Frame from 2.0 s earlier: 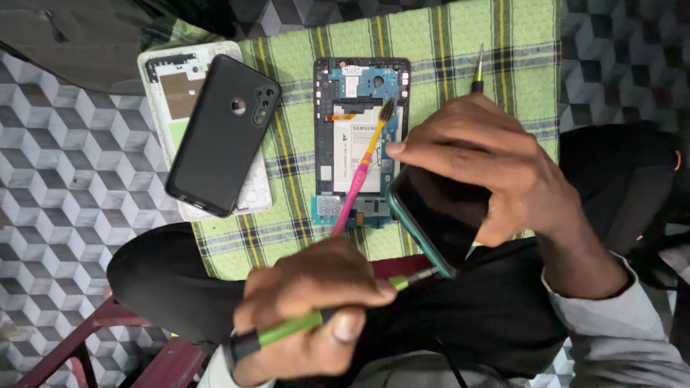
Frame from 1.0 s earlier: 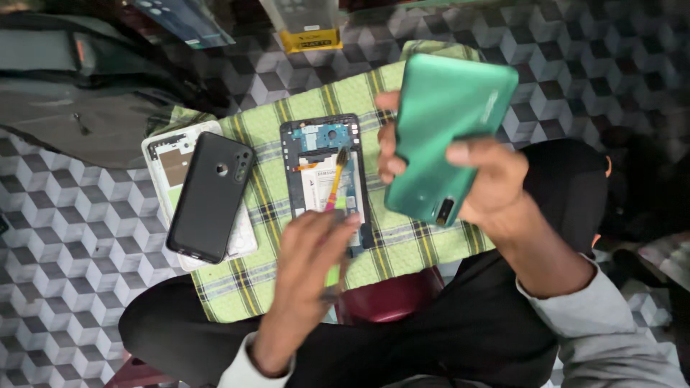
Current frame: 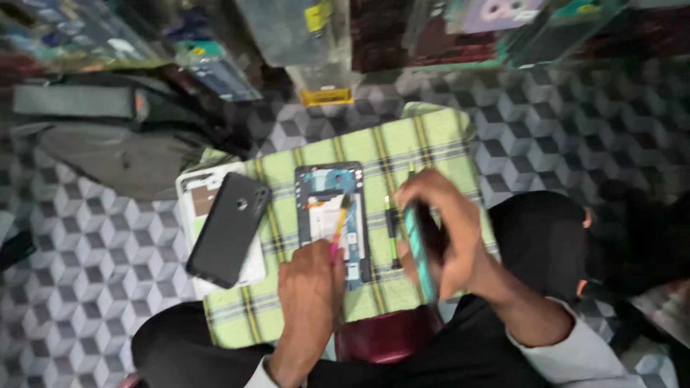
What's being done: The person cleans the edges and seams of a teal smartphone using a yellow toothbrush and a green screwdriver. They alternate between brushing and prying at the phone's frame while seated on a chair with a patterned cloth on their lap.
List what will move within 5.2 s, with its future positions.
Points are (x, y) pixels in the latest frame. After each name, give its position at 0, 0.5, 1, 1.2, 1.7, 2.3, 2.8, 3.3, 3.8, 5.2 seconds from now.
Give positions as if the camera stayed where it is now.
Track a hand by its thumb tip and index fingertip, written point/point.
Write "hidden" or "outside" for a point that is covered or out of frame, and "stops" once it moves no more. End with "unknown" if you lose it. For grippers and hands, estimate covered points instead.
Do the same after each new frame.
teal smartphone: (423, 250) (452, 295) (426, 244) (425, 240) (419, 246) (418, 248) (415, 247) (413, 242) (415, 243) (412, 229)
yellow and pink toothbrush: (339, 232) (317, 228) (353, 271) (337, 270) (338, 263) (330, 274) (337, 269) (324, 266) (346, 265) (366, 282)
left hand: (344, 251)/(332, 253) (316, 250)/(307, 245) (319, 285)/(329, 256) (308, 287)/(318, 260) (309, 290)/(325, 262) (306, 296)/(311, 263) (308, 294)/(318, 261) (310, 292)/(312, 255) (326, 291)/(336, 253) (331, 294)/(345, 259)
right hand: (408, 235)/(407, 191) (419, 289)/(417, 245) (428, 278)/(383, 205) (422, 264)/(387, 198) (407, 259)/(379, 202) (417, 272)/(380, 202) (401, 251)/(376, 202) (409, 255)/(379, 198) (402, 243)/(378, 197) (400, 237)/(377, 187)

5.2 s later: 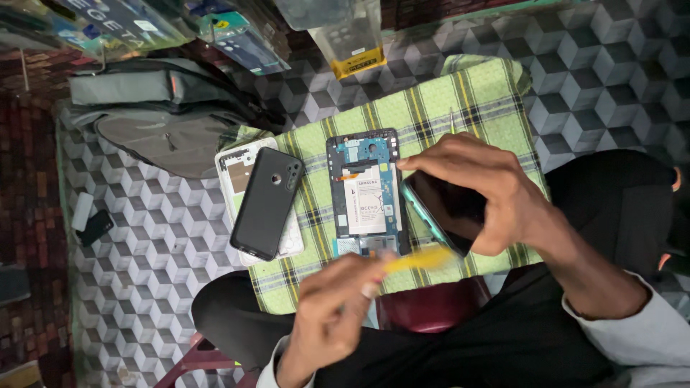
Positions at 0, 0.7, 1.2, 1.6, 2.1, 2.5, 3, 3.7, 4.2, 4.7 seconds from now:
teal smartphone: (447, 207) (448, 210) (448, 213) (445, 214) (445, 215) stops
yellow and pink toothbrush: (397, 264) (376, 255) (363, 240) (367, 240) (357, 237) (360, 239) (355, 245) (365, 239) (372, 239) (363, 240)
left hand: (361, 275)/(374, 240) (361, 272)/(369, 233) (344, 270)/(351, 234) (344, 273)/(354, 237) (334, 271)/(340, 236) (336, 272)/(345, 237) (343, 268)/(349, 232) (351, 263)/(355, 230) (346, 268)/(355, 230) (346, 266)/(350, 234)
right hand: (435, 215)/(408, 163) (432, 222)/(407, 161) (439, 216)/(405, 164) (442, 219)/(405, 166) (441, 219)/(406, 169) (448, 222)/(406, 168) (444, 220)/(405, 166) (448, 229)/(407, 172) (443, 225)/(405, 171) (454, 226)/(409, 171)

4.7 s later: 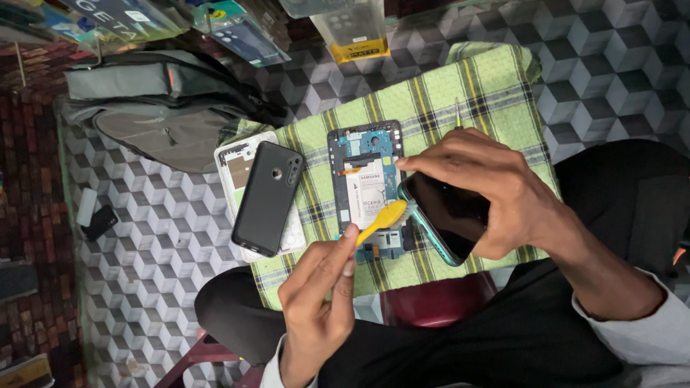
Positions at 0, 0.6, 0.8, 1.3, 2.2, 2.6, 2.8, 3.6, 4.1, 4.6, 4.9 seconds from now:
teal smartphone: (446, 213) (446, 211) (451, 217) (477, 247) (453, 225) (449, 221) (447, 219) (450, 216) (446, 214) (448, 214) (443, 209)
yellow and pink toothbrush: (363, 235) (363, 232) (344, 249) (362, 260) (389, 276) (383, 268) (382, 262) (362, 258) (386, 261) (390, 261) (375, 248)
left hand: (347, 262)/(349, 229) (343, 264)/(354, 225) (342, 270)/(348, 234) (344, 277)/(349, 246) (356, 287)/(365, 264) (352, 280)/(364, 257) (351, 281)/(365, 256) (348, 276)/(350, 244) (356, 282)/(369, 250) (351, 277)/(370, 247) (347, 278)/(362, 244)
right hand: (456, 219)/(409, 163) (447, 216)/(408, 161) (443, 227)/(408, 165) (530, 278)/(425, 202) (503, 278)/(413, 174) (460, 254)/(410, 167) (439, 231)/(408, 165) (436, 212)/(410, 163) (439, 217)/(410, 163) (440, 219)/(406, 161) (441, 215)/(405, 157)

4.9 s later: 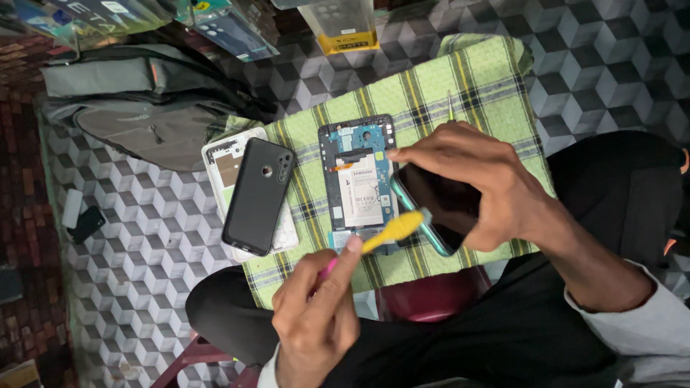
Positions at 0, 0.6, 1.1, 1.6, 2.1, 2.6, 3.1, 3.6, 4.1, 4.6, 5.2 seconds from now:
teal smartphone: (438, 205) (449, 203) (463, 238) (459, 245) (454, 246) (449, 240) (445, 234) (451, 226) (455, 237) (456, 246) (450, 248)
yellow and pink toothbrush: (369, 246) (342, 258) (362, 263) (374, 289) (369, 299) (397, 295) (383, 276) (395, 270) (347, 276) (351, 273) (366, 293)
left hand: (341, 277)/(355, 242) (335, 276)/(339, 243) (340, 284)/(344, 250) (348, 297)/(354, 276) (343, 304)/(350, 286) (348, 305)/(371, 283) (345, 298)/(368, 268) (356, 288)/(372, 261) (322, 282)/(331, 259) (325, 280)/(334, 253) (341, 295)/(350, 272)
right hand: (436, 211)/(398, 152) (440, 217)/(409, 148) (515, 272)/(414, 191) (504, 275)/(410, 199) (501, 286)/(407, 197) (460, 273)/(400, 190) (476, 277)/(405, 179) (457, 252)/(407, 172) (501, 281)/(411, 184) (461, 270)/(411, 193) (464, 283)/(408, 194)

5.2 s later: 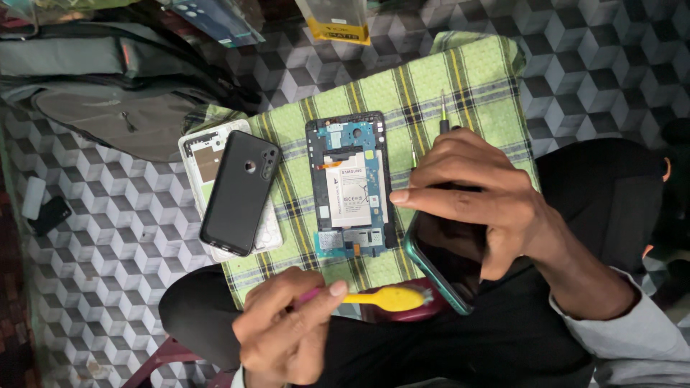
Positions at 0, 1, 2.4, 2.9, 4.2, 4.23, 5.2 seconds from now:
teal smartphone: (446, 253) (443, 237) (450, 253) (447, 250) (461, 240) (462, 240) (470, 237)
yellow and pink toothbrush: (357, 299) (375, 280) (349, 287) (374, 295) (363, 282) (364, 283) (388, 290)
left hand: (330, 300)/(341, 277) (334, 304)/(362, 276) (320, 294)/(332, 268) (340, 305)/(353, 284) (341, 290)/(345, 266) (342, 291)/(346, 267) (365, 304)/(372, 285)
right hand: (459, 290)/(403, 197) (480, 288)/(404, 181) (487, 300)/(406, 192) (488, 296)/(404, 192) (513, 283)/(417, 181) (513, 283)/(419, 181) (464, 276)/(412, 177)

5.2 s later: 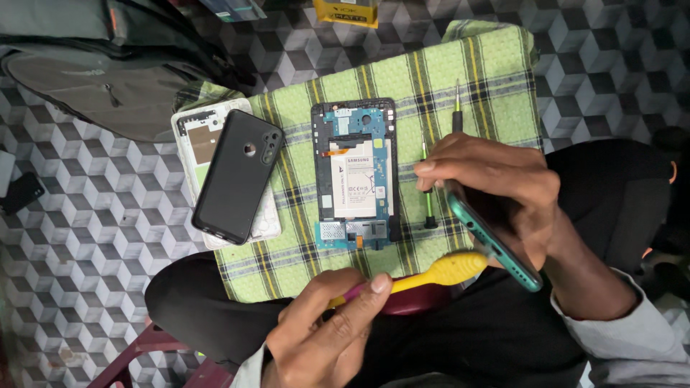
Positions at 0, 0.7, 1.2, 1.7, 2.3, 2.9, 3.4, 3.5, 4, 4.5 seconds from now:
teal smartphone: (492, 232) (467, 220) (461, 216) (460, 206) (455, 208) (450, 212) stops
yellow and pink toothbrush: (401, 285) (407, 269) (400, 266) (388, 274) (398, 284) (376, 283) (387, 279) (381, 274) (387, 277) (393, 283)
left hand: (375, 299)/(386, 279) (360, 295)/(391, 270) (357, 292)/(391, 266) (352, 288)/(371, 268) (353, 293)/(382, 275) (349, 296)/(361, 267) (354, 303)/(369, 270) (353, 301)/(369, 268) (361, 292)/(375, 272) (353, 292)/(376, 275)
right hand: (484, 272)/(431, 168) (527, 272)/(419, 162) (510, 274)/(415, 157) (440, 211)/(419, 142) (447, 228)/(419, 146) (441, 232)/(416, 147) (448, 242)/(413, 149) (453, 249)/(414, 149) (456, 262)/(416, 149) (447, 247)/(412, 150)

